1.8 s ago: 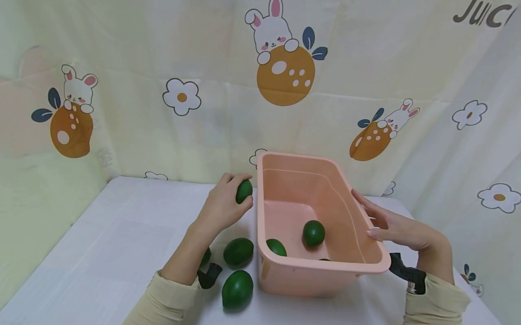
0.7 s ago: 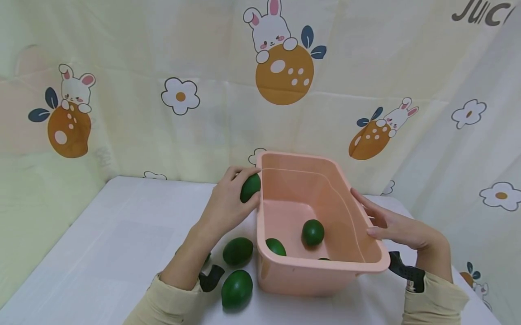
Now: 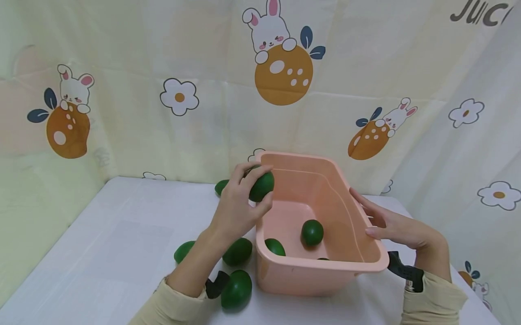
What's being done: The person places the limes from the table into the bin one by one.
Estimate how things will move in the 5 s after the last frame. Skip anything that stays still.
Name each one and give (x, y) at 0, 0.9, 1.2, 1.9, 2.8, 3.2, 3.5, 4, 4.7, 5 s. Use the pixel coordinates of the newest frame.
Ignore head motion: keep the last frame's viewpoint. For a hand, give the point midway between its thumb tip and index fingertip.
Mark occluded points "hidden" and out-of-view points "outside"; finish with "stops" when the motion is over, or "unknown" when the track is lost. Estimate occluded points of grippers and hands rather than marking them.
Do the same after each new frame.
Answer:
green lime: (260, 184) (282, 201) (285, 206) (285, 205) (288, 202) (288, 203) (288, 201) (288, 202) (296, 252) (296, 252)
left hand: (280, 180) (302, 199) (306, 203) (305, 198) (305, 200) (304, 201) (304, 200) (304, 201) (306, 200) (301, 204)

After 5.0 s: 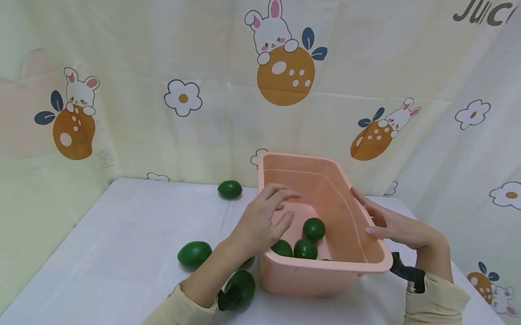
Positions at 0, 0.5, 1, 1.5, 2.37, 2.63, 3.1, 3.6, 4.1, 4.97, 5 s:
green lime: (195, 255) (195, 255) (195, 255) (195, 255) (198, 256) (203, 251) (209, 243) (210, 242) (217, 229) (228, 199) (228, 199)
left hand: (304, 204) (288, 194) (244, 202) (231, 233) (224, 241) (228, 237) (231, 235) (226, 241) (230, 228) (242, 198) (242, 197)

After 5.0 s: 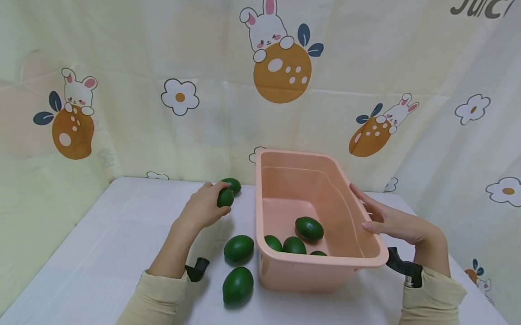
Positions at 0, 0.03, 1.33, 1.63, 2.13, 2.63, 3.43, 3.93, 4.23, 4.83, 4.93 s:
green lime: (225, 197) (225, 197) (258, 189) (263, 189) (269, 187) (272, 188) (286, 197) stops
left hand: (240, 196) (240, 195) (275, 186) (280, 185) (286, 188) (289, 190) (300, 204) (293, 201) (287, 193) (232, 172) (231, 174)

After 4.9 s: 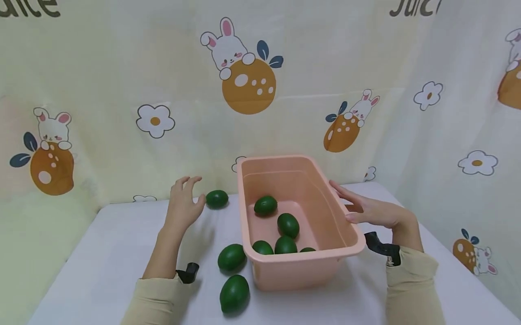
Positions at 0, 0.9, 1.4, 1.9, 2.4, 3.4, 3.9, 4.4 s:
green lime: (217, 199) (221, 197) (221, 198) (219, 196) (205, 173) (211, 162) (218, 162) (242, 172)
left hand: (213, 185) (238, 194) (236, 198) (234, 196) (223, 172) (229, 160) (236, 161) (260, 172)

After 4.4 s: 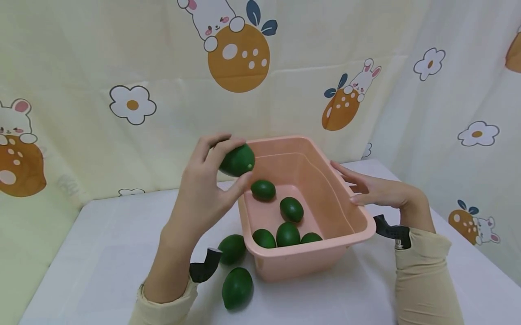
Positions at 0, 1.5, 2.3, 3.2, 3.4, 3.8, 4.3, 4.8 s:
green lime: (237, 160) (282, 235) stops
green lime: (232, 249) (232, 249) (232, 249) (232, 249) (232, 248) (232, 248) (232, 247) (225, 239)
left hand: (258, 160) (310, 207) (244, 158) (252, 237) (251, 245) (248, 247) (247, 247) (242, 238)

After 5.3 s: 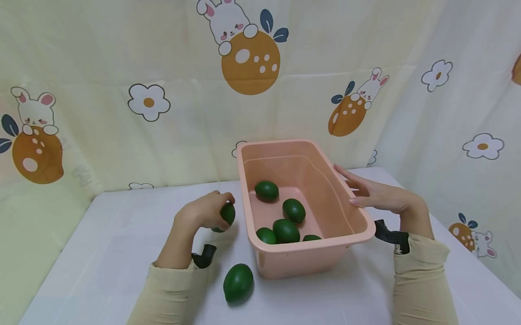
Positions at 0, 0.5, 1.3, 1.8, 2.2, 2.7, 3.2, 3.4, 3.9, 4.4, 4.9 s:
green lime: (225, 215) (212, 181) (219, 164) (243, 170) (247, 172) (257, 177) (272, 214) stops
left hand: (240, 213) (227, 179) (235, 159) (260, 167) (264, 170) (273, 176) (271, 176) (268, 175) (239, 196) (264, 271) (263, 288)

